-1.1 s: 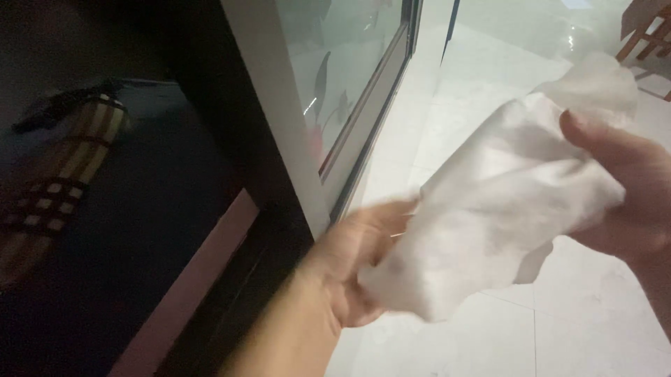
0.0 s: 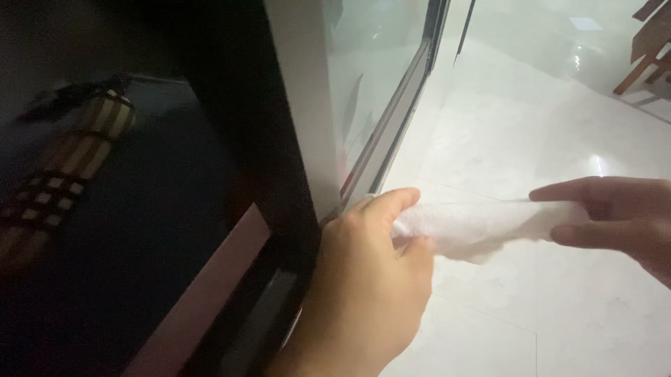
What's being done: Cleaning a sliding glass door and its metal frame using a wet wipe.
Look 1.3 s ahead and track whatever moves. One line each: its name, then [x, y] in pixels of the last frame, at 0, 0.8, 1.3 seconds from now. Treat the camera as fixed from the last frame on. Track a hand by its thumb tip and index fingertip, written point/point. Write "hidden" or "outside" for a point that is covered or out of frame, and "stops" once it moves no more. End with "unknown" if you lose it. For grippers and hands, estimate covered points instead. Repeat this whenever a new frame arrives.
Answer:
white wet wipe: [488, 226] [496, 282] [424, 328]
left hand: [426, 235]/[410, 190] [413, 227]/[410, 252] [352, 250]/[352, 270]
right hand: [545, 216]/[542, 198] [572, 193]/[552, 205] [484, 287]/[443, 305]

